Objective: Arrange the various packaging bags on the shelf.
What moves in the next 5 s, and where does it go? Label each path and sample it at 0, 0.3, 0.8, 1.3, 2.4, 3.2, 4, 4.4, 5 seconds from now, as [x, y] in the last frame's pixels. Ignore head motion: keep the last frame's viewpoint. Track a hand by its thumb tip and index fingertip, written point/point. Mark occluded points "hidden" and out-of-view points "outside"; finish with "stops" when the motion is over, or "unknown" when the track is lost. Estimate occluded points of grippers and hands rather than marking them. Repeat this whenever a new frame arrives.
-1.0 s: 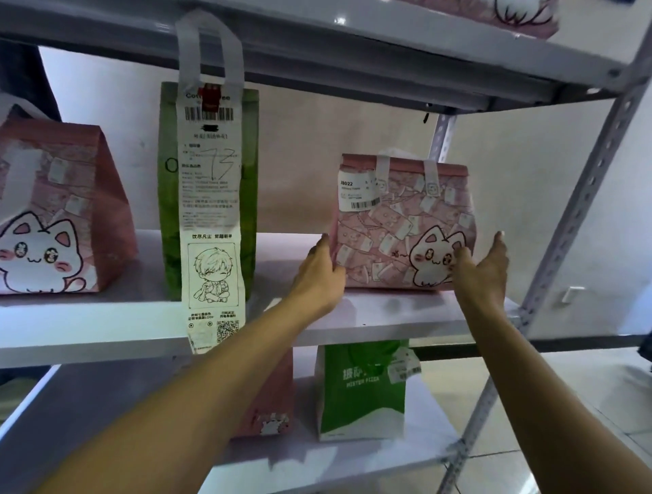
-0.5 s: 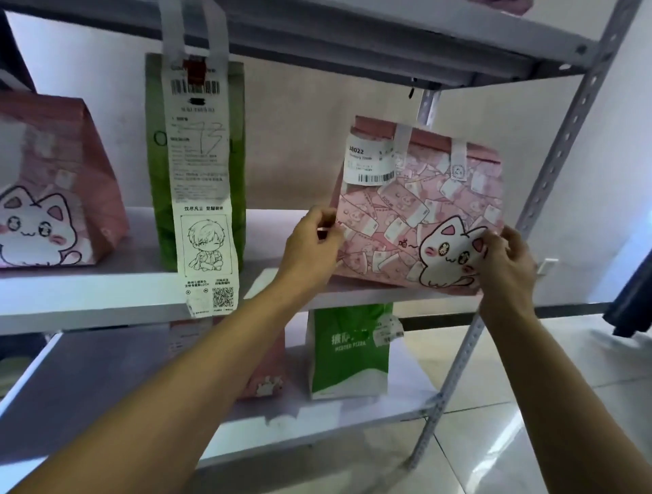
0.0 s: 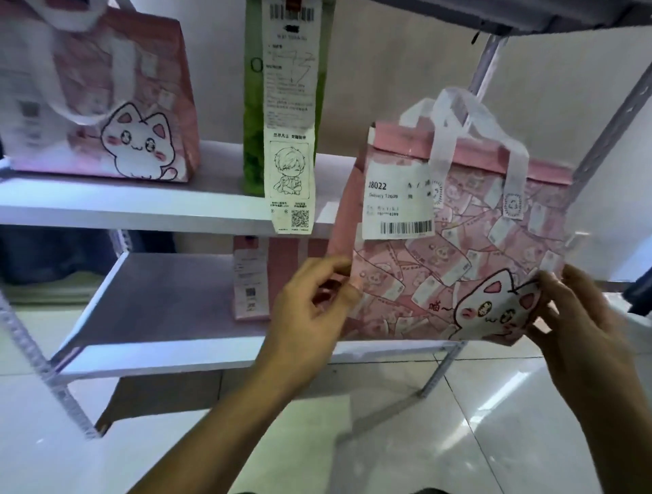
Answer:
pink patterned cat bag labeled J8022: [453, 239] [346, 351] [190, 363] [127, 330] [160, 297] stops
plain pink bag with receipt 366: [280, 273] [280, 273] [280, 273] [280, 273] [280, 273] [381, 340] [462, 167] [424, 161] [424, 151]
left hand: [351, 287]/[356, 272] [258, 394]/[266, 379] [121, 428]/[121, 418] [88, 392]/[77, 378] [194, 355]/[196, 334] [319, 380]/[332, 345] [400, 189]/[410, 152] [387, 181]/[380, 148] [382, 192]/[381, 167]
right hand: [543, 282]/[526, 267] [424, 378]/[409, 358] [256, 348]/[248, 332] [209, 323]/[206, 312] [321, 302]/[319, 298] [453, 369]/[447, 363] [542, 194]/[531, 185] [496, 176]/[494, 163] [487, 188]/[494, 175]

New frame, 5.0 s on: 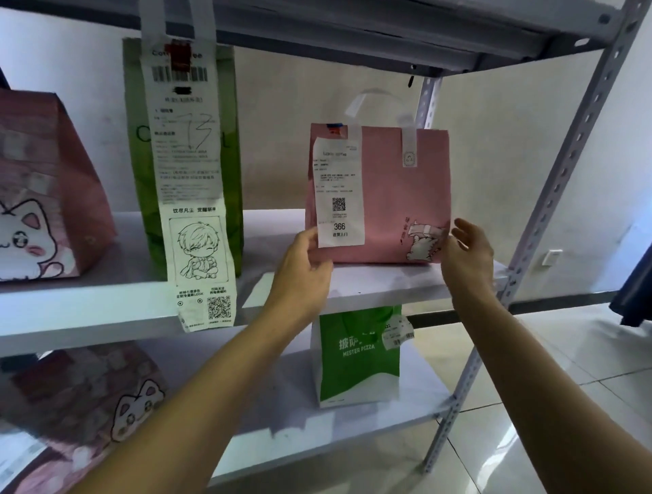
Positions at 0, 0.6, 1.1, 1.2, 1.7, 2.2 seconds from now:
pink patterned cat bag labeled J8022: [81, 413] [81, 413] [81, 413] [81, 413] [122, 401] [197, 372]
left hand: [326, 257]/[322, 227] [220, 417]/[238, 386] outside outside outside/[42, 475] [139, 444]/[133, 424]
right hand: [449, 236]/[454, 219] [284, 384]/[267, 382] [170, 400]/[163, 390] [165, 389]/[165, 368] [197, 409]/[185, 393] [254, 405]/[247, 388]

